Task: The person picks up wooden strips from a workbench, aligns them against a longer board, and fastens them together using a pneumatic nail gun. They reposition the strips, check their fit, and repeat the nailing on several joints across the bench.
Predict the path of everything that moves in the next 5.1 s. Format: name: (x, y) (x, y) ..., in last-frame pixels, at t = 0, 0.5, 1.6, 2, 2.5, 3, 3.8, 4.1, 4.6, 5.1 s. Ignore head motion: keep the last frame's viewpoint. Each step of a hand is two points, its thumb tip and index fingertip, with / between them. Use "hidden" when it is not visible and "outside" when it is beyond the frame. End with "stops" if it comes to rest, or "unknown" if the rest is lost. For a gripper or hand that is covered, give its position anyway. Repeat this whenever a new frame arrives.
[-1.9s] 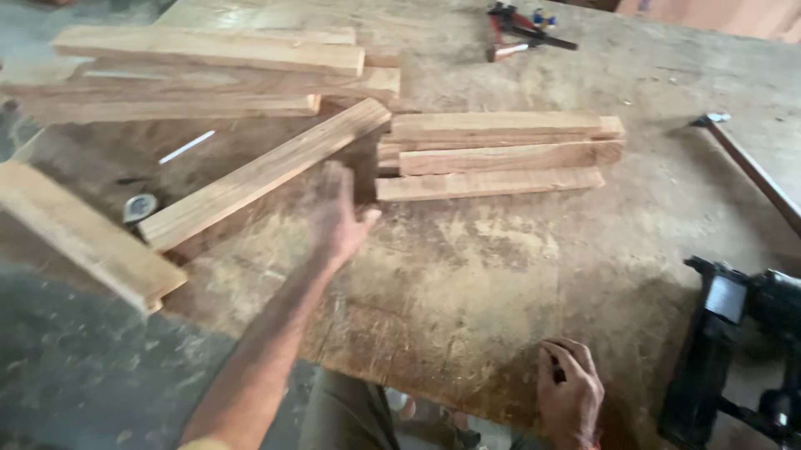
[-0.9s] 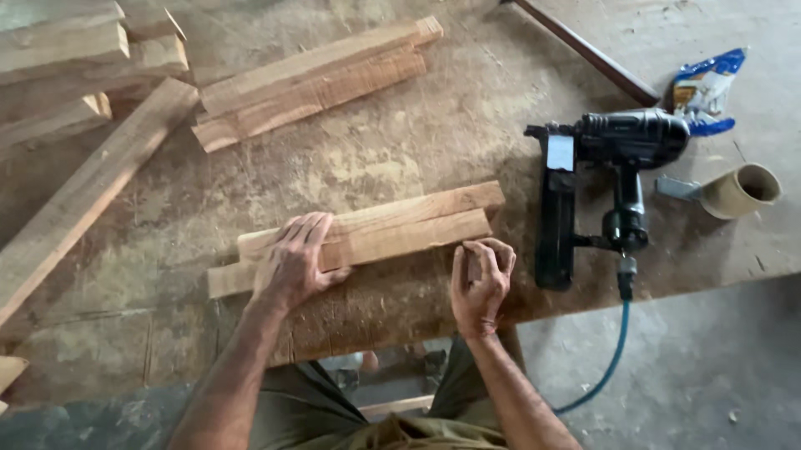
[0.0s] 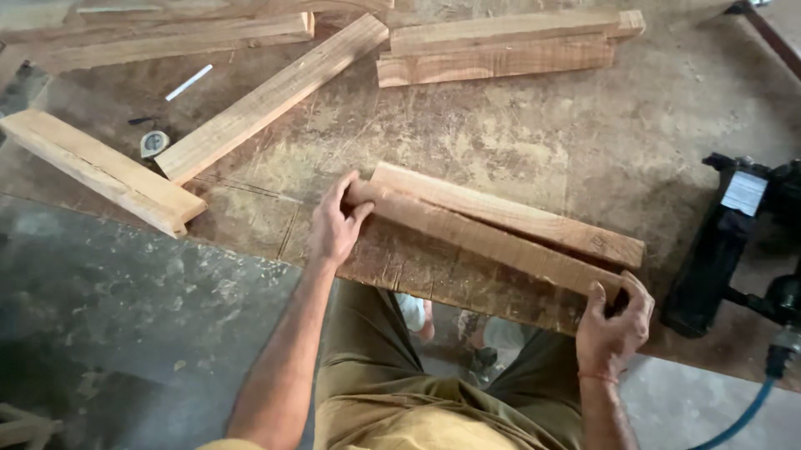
wooden strip with saw marks: (482, 240) (472, 233) (377, 250) (378, 255) (414, 270) (390, 267) (484, 259) (498, 250) (495, 243) (493, 242)
wooden strip with a knot: (507, 214) (507, 214) (507, 214) (507, 214) (507, 214) (507, 214) (507, 214) (507, 214) (507, 214) (516, 199)
left hand: (370, 205)/(352, 173) (350, 176)/(341, 145) (349, 165)/(338, 144) (348, 166)/(341, 145) (342, 162)/(334, 170) (349, 176)/(326, 147) (361, 172)/(350, 155) (370, 180)/(361, 168) (363, 191)/(356, 185) (390, 150)/(392, 138)
right hand: (595, 284)/(619, 279) (581, 295)/(621, 277) (375, 353)/(410, 333) (379, 363)/(413, 344) (469, 416)/(493, 364) (434, 438)/(423, 418) (605, 354)/(636, 344) (628, 302)/(628, 297) (633, 272)/(645, 267) (636, 256)/(637, 220)

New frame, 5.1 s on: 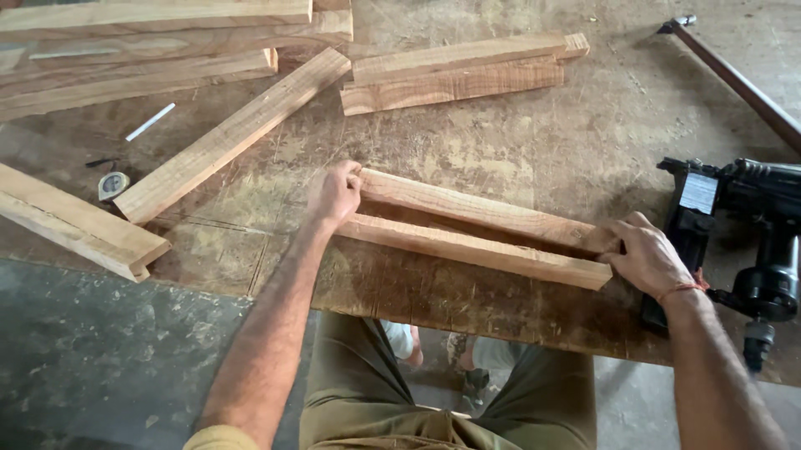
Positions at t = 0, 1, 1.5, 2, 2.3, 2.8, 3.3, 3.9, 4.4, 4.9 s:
wooden strip with saw marks: (473, 250) (473, 250) (473, 250) (473, 250) (473, 250) (473, 250) (467, 258) (458, 256) stops
wooden strip with a knot: (486, 212) (397, 240) (376, 257) (331, 291) (336, 239) (461, 235) (456, 235) stops
left hand: (359, 173)/(360, 162) (316, 172)/(321, 159) (317, 176)/(322, 163) (296, 228)/(320, 234) (354, 242)/(344, 203) (475, 256)/(500, 215) (463, 256)/(481, 219) (460, 261)/(481, 225) stops
right hand: (604, 260)/(600, 225) (430, 343)/(473, 271) (375, 379)/(456, 353) outside/(352, 426) outside/(362, 405) (649, 270)/(653, 260) (620, 272)/(620, 267) (621, 271)/(624, 268) stops

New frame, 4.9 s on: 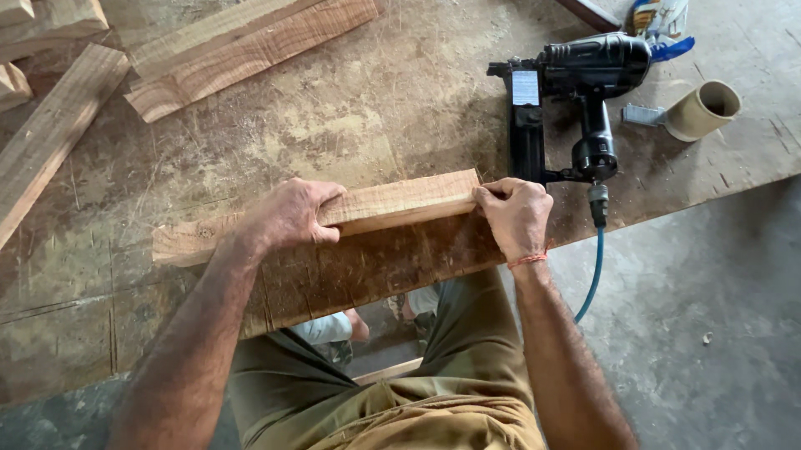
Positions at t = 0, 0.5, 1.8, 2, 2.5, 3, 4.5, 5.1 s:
wooden strip with saw marks: (320, 233) (319, 234) (342, 233) (324, 242) (315, 244) (314, 243) (284, 259) (314, 234)
wooden strip with a knot: (315, 215) (313, 215) (348, 206) (332, 212) (328, 211) (327, 210) (283, 235) (307, 224)
left hand: (334, 239)/(344, 197) (464, 207)/(456, 172) (195, 264)/(151, 257) (162, 275)/(106, 244) (163, 267)/(128, 239) (161, 276)/(103, 262) (418, 223)/(404, 178) (418, 223)/(405, 186)
right hand: (478, 187)/(485, 184) (480, 187)/(487, 184) (476, 187)/(485, 196) (480, 186)/(484, 190) (479, 186)/(491, 191) (480, 185)/(489, 192) (449, 194)/(460, 193) (589, 131)/(584, 131)

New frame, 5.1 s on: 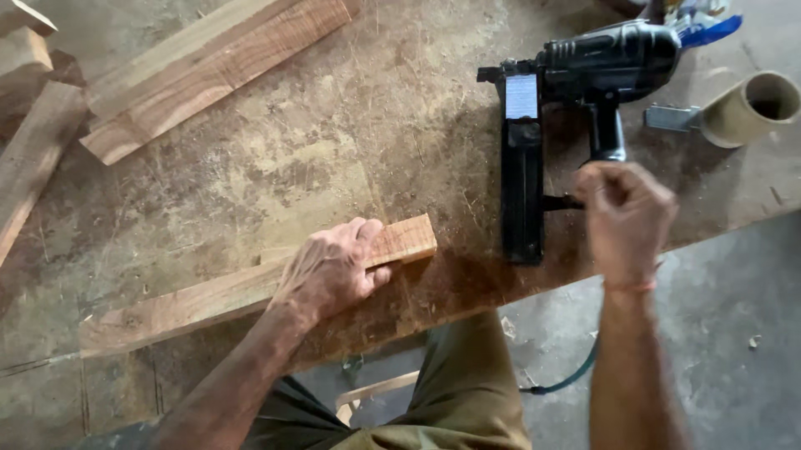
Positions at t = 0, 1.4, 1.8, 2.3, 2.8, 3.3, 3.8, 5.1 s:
wooden strip with saw marks: (260, 307) (247, 314) (247, 311) (241, 313) (245, 311) (255, 306) (315, 253) (341, 226)
wooden strip with a knot: (260, 288) (241, 293) (240, 291) (235, 293) (240, 291) (245, 284) (305, 235) (328, 213)
black pneumatic nail gun: (578, 112) (464, 316) (453, 315) (444, 320) (415, 325) (523, 344) (495, 330) (494, 341)
left hand: (389, 275)/(374, 232) (376, 278)/(362, 240) (383, 270)/(367, 237) (384, 278)/(363, 238) (383, 270)/(364, 239) (223, 331)/(219, 271) (229, 319)/(197, 282) (265, 318)/(231, 282)
right hand: (588, 165)/(582, 165) (443, 326)/(462, 323) (429, 313)/(448, 313) (405, 320)/(425, 296) (380, 326)/(412, 303) (490, 351)/(506, 347) (471, 350)/(506, 351) (471, 361)/(490, 357)

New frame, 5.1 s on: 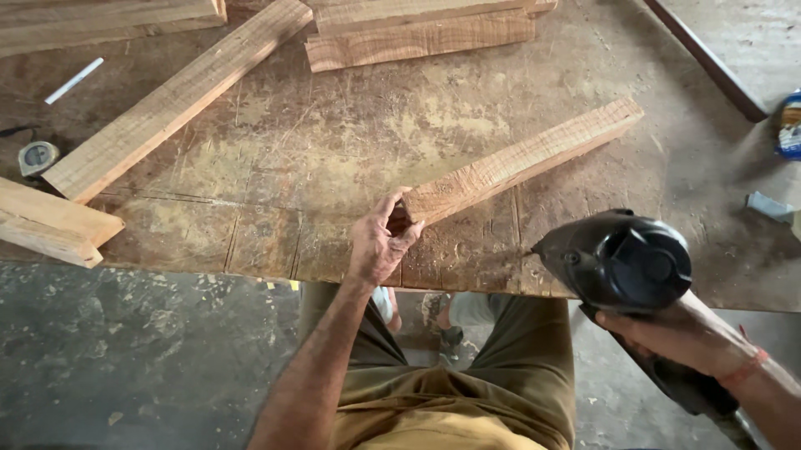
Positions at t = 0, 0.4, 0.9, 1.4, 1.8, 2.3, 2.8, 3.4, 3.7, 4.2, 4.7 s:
wooden strip with saw marks: (528, 172) (491, 191) (425, 215) (441, 209) (470, 192) (484, 187) (504, 174) (511, 193) (501, 205) (496, 204) (485, 223)
wooden strip with a knot: (523, 159) (499, 166) (419, 201) (432, 195) (463, 177) (477, 171) (498, 159) (505, 179) (494, 192) (489, 191) (473, 213)
black pneumatic nail gun: (632, 300) (603, 229) (532, 189) (544, 173) (570, 161) (586, 151) (609, 146) (658, 162) (636, 177) (612, 178) (668, 162)
left hand: (424, 227)/(409, 187) (421, 228)/(407, 184) (417, 225)/(399, 183) (416, 228)/(402, 186) (414, 224)/(403, 184) (419, 226)/(405, 185) (434, 217)/(409, 172) (426, 248)/(415, 229) (422, 268)/(405, 238) (422, 267)/(404, 240) (382, 302)/(370, 267)
right hand: (595, 316)/(612, 318) (569, 265)/(572, 240) (502, 224)/(519, 224) (520, 211)/(544, 209) (541, 191)/(581, 205) (562, 181)/(577, 186) (583, 175)/(608, 182) (620, 186)/(648, 199) (606, 205)/(630, 209) (592, 208)/(626, 224) (633, 195)/(685, 208)

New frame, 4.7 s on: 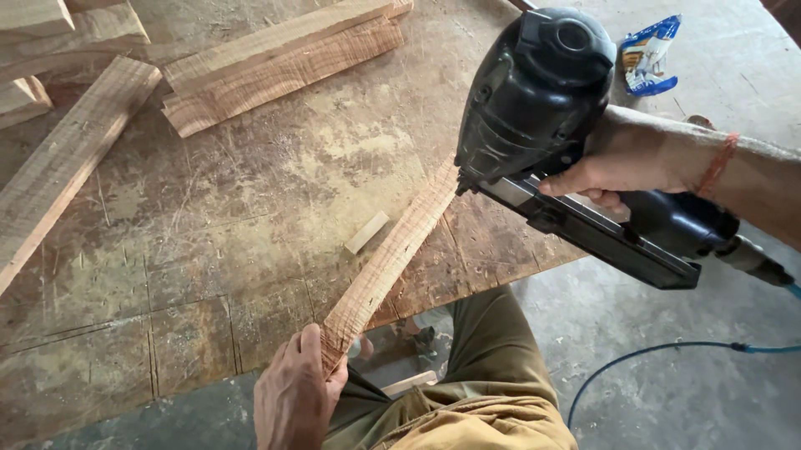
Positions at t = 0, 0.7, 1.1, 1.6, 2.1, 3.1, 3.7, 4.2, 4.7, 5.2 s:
wooden strip with saw marks: (417, 246) (409, 253) (413, 246) (408, 251) (410, 249) (425, 147) (412, 170) (397, 176) (375, 172) (365, 187)
wooden strip with a knot: (403, 240) (397, 247) (401, 239) (396, 244) (399, 240) (415, 138) (402, 159) (384, 162) (363, 158) (355, 173)
black pneumatic nail gun: (557, 156) (538, 162) (557, 127) (547, 163) (577, 162) (537, 155) stops
left hand: (343, 363)/(318, 332) (346, 360)/(319, 332) (344, 357)/(318, 329) (342, 359)/(314, 327) (351, 352)/(325, 338) (376, 221)/(346, 207) (354, 259)/(316, 230) (324, 262)/(282, 249) (294, 263)/(273, 254) (293, 269)/(266, 260)
right hand: (538, 193)/(583, 194) (523, 194)/(562, 196) (537, 157)/(567, 161) (529, 187)/(561, 190) (552, 182)/(560, 183) (536, 154)/(538, 157) (537, 154)/(554, 159) (535, 152)/(559, 153) (532, 154)/(557, 157) (534, 155)/(552, 158)

